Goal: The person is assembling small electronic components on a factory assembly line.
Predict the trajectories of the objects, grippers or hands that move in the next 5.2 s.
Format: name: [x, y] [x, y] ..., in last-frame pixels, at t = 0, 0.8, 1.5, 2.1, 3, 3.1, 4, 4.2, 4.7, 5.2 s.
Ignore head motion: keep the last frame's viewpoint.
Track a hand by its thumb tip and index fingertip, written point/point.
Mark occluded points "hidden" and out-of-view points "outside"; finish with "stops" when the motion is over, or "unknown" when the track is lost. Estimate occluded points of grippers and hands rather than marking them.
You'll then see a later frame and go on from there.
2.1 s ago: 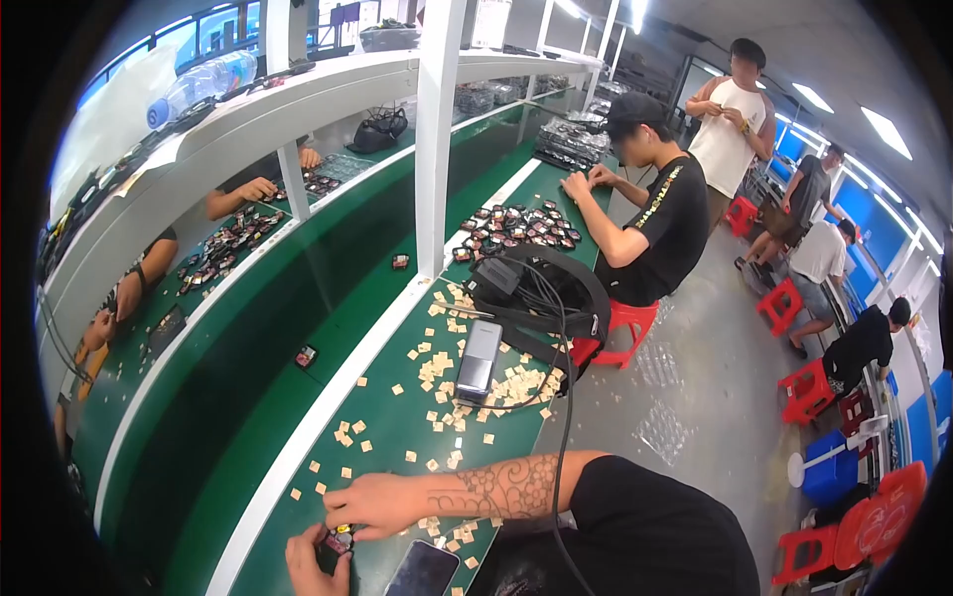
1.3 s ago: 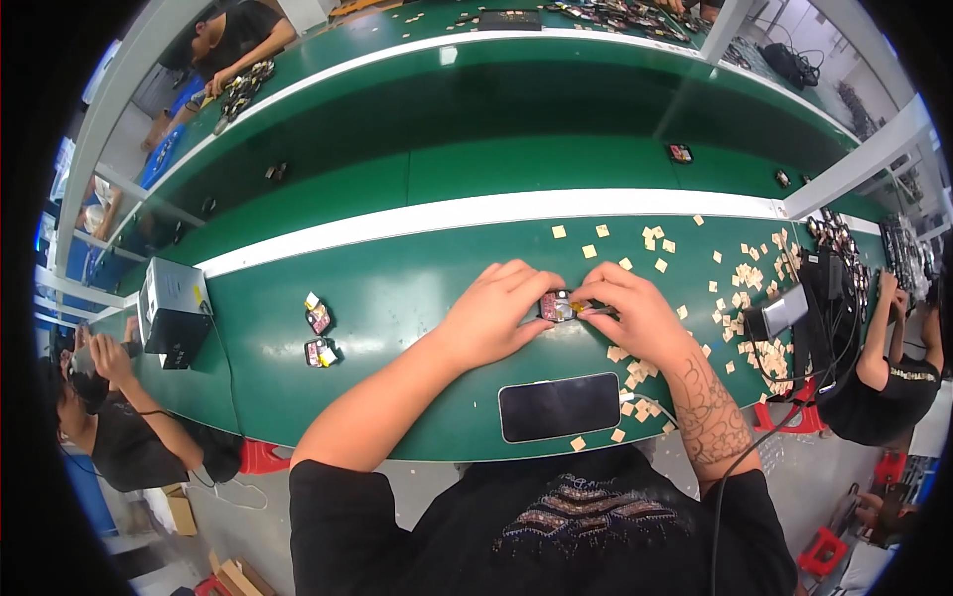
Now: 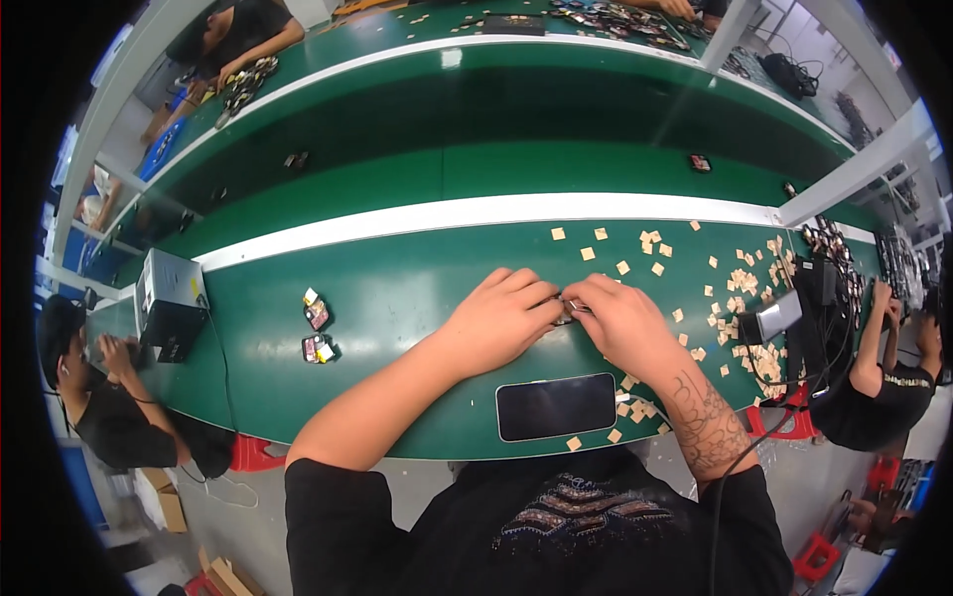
small black electronic module: [564, 310] [532, 317] [577, 311] [588, 245] [512, 159] stops
small black electronic module: [296, 159] [296, 159] [296, 159] [296, 159] [345, 147] [349, 147] [561, 303] [523, 299] [516, 288] [531, 300]
metal tweezers: [578, 308] [583, 310] [592, 301] hidden hidden hidden [586, 289] [588, 303] [571, 323] [575, 326]
left hand: [546, 328]/[553, 313] [547, 332]/[557, 304] [546, 329]/[560, 309] [524, 248]/[528, 233] [352, 154]/[338, 130] [358, 154]/[346, 129] [541, 322]/[546, 266] [532, 313]/[550, 267] [541, 323]/[550, 281] [547, 334]/[540, 288]
right hand: [577, 311]/[572, 298] [570, 316]/[566, 301] [574, 304]/[575, 291] [579, 293]/[585, 272] [591, 275]/[589, 274] [591, 275]/[588, 274] [594, 292]/[583, 282] [580, 309]/[571, 293] [574, 330]/[567, 305] [580, 330]/[573, 308]

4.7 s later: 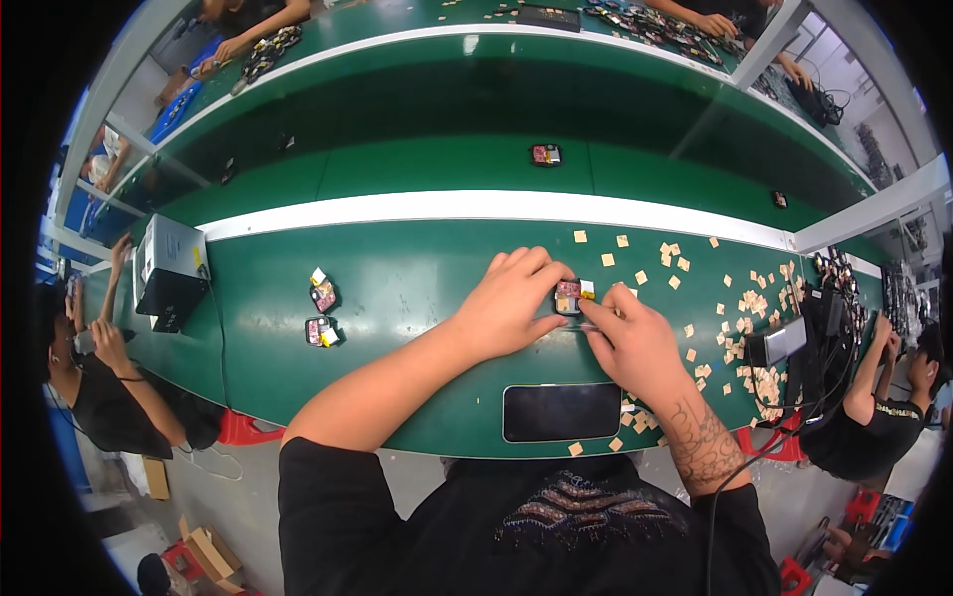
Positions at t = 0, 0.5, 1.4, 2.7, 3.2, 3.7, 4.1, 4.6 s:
small black electronic module: [569, 297] [574, 304] [577, 317] [586, 315] [585, 317] [579, 322] [574, 321] [565, 247]
metal tweezers: [587, 326] [590, 329] [596, 310] [618, 308] [611, 316] [617, 322] [613, 317] hidden
left hand: [555, 322]/[569, 281] [560, 334]/[559, 288] [561, 331]/[584, 263] [568, 337]/[584, 297] [569, 341]/[578, 322] [572, 339]/[586, 314] [571, 338]/[585, 314] [539, 249]/[552, 229]
right hand: [589, 333]/[584, 307] [595, 334]/[591, 311] [610, 316]/[610, 310] [598, 314]/[593, 294] [605, 321]/[598, 308] [596, 325]/[594, 311] [600, 313]/[596, 298] [637, 277]/[631, 270]

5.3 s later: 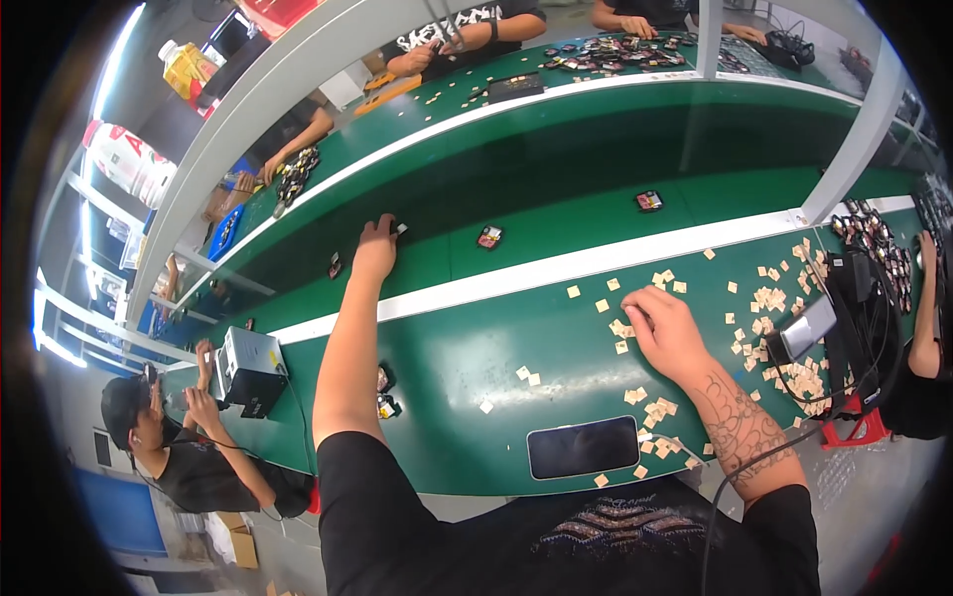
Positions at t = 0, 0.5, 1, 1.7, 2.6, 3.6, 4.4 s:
small black electronic module: [396, 228] [567, 334] [527, 350] [531, 355] [551, 362] [580, 364] [579, 366]
metal tweezers: hidden hidden [609, 350] hidden [630, 341] [647, 353] [637, 356]
left hand: [395, 236]/[395, 220] [565, 354]/[574, 333] [584, 372]/[579, 320] [591, 369]/[594, 307] [595, 379]/[595, 343] [592, 380]/[601, 366] [589, 381]/[598, 354]
right hand: [630, 309]/[628, 309] [632, 315]/[624, 310] [615, 352]/[607, 342] [617, 340]/[616, 331] [623, 346]/[602, 334] [636, 362]/[624, 346] [618, 366]/[615, 348]

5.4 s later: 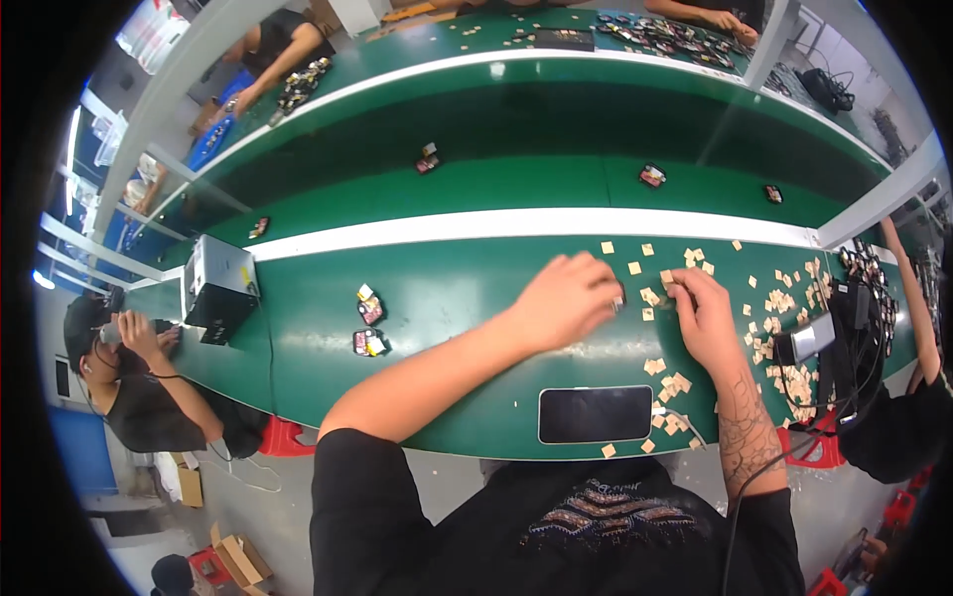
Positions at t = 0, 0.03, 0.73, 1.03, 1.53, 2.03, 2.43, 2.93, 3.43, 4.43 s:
small black electronic module: [616, 295] [606, 275] [557, 176] stops
small black electronic module: [427, 158] [427, 158] [446, 151] [555, 196] [583, 309] [576, 311] [672, 305] [678, 298] [626, 297] [621, 299]
metal tweezers: hidden hidden hidden hidden [626, 324] [633, 330] [634, 327] [635, 324] [635, 321] [668, 310]
left hand: [602, 308]/[612, 289] [594, 286]/[603, 267] [450, 170]/[428, 132] [534, 224]/[526, 172] [601, 337]/[620, 287] [597, 339]/[612, 291] [584, 341]/[597, 320] [595, 344]/[614, 321] [597, 343]/[605, 315] [604, 338]/[608, 324]
right hand: [680, 286]/[676, 279] [678, 285]/[674, 280] [671, 285]/[665, 277] [671, 301]/[661, 286] [640, 329]/[637, 321] [631, 327]/[623, 308] [615, 325]/[612, 310] [627, 328]/[617, 310] [621, 327]/[618, 309] [640, 307]/[643, 295]

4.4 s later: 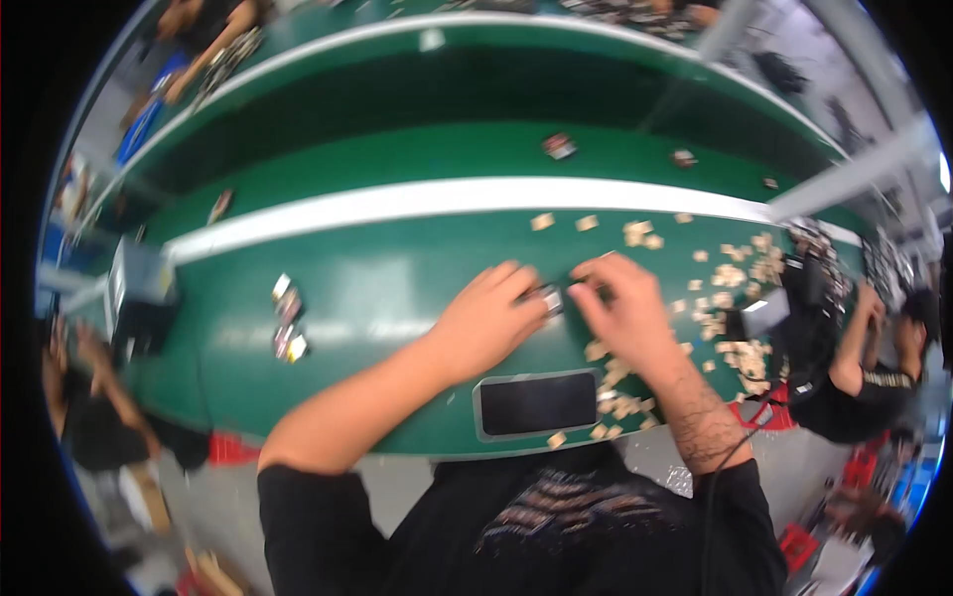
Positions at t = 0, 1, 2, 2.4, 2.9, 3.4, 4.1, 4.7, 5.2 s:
small black electronic module: [549, 299] [472, 148] [570, 149] stops
small black electronic module: [287, 299] [287, 299] [536, 315] [545, 309] [542, 310] [542, 308] [529, 306] [539, 300] [476, 147]
metal tweezers: [599, 291] hidden hidden hidden [589, 309] [594, 302] [587, 307] hidden hidden
left hand: [531, 325]/[534, 310] [479, 156]/[475, 147] [526, 321]/[549, 266] [542, 328]/[558, 284] [540, 328]/[552, 292] [539, 332]/[549, 315] [544, 332]/[550, 306] [538, 328]/[550, 316] [417, 180]/[411, 139]
right hand: [568, 289]/[570, 277] [592, 270]/[586, 263] [565, 325]/[549, 315] [583, 314]/[575, 302] [574, 312]/[567, 295] [577, 312]/[570, 296] [570, 315]/[565, 300] [593, 271]/[592, 263] [596, 266]/[598, 269]

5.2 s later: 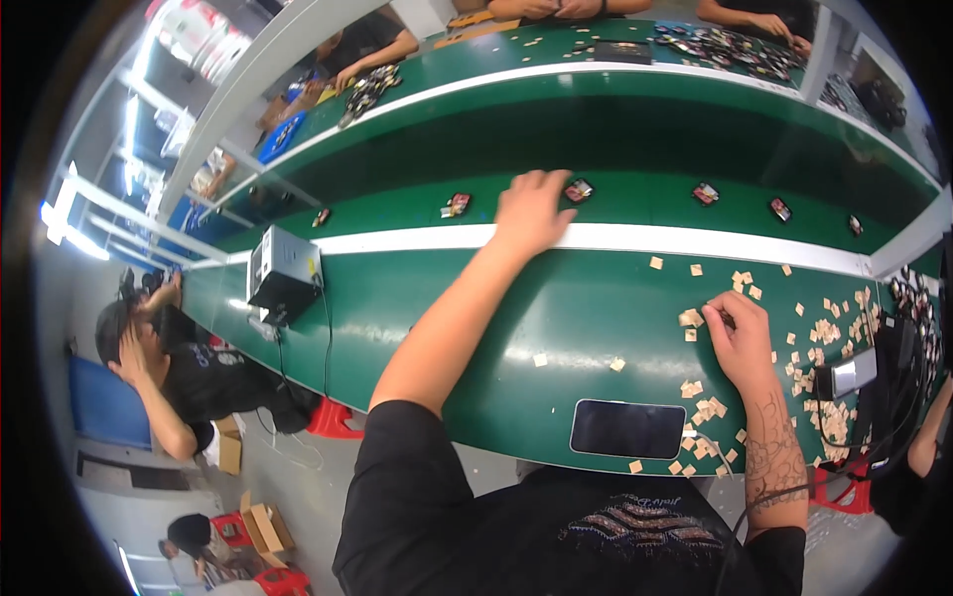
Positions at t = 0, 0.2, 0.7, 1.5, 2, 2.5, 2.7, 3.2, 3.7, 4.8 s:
small black electronic module: [456, 204] [502, 229] [655, 323] [616, 322] [614, 326] [626, 338] [629, 332] [628, 332] [622, 333] [613, 334]
metal tweezers: hidden hidden hidden [646, 342] [656, 337] [668, 341] [676, 337] [660, 339] [673, 342] [671, 335]
left hand: [561, 210]/[556, 172] [474, 204]/[465, 179] [640, 345]/[659, 306] [628, 353]/[636, 317] [630, 354]/[630, 319] [619, 358]/[635, 334] [620, 358]/[631, 345] [621, 358]/[632, 345] [626, 360]/[635, 339] [624, 356]/[633, 329]
right hand: [710, 308]/[712, 311] [711, 299]/[708, 296] [713, 299]/[705, 288] [661, 350]/[659, 344] [659, 347]/[660, 336] [656, 342]/[653, 329] [661, 345]/[657, 331] [659, 347]/[651, 329] [655, 345]/[653, 327] [657, 334]/[658, 320]

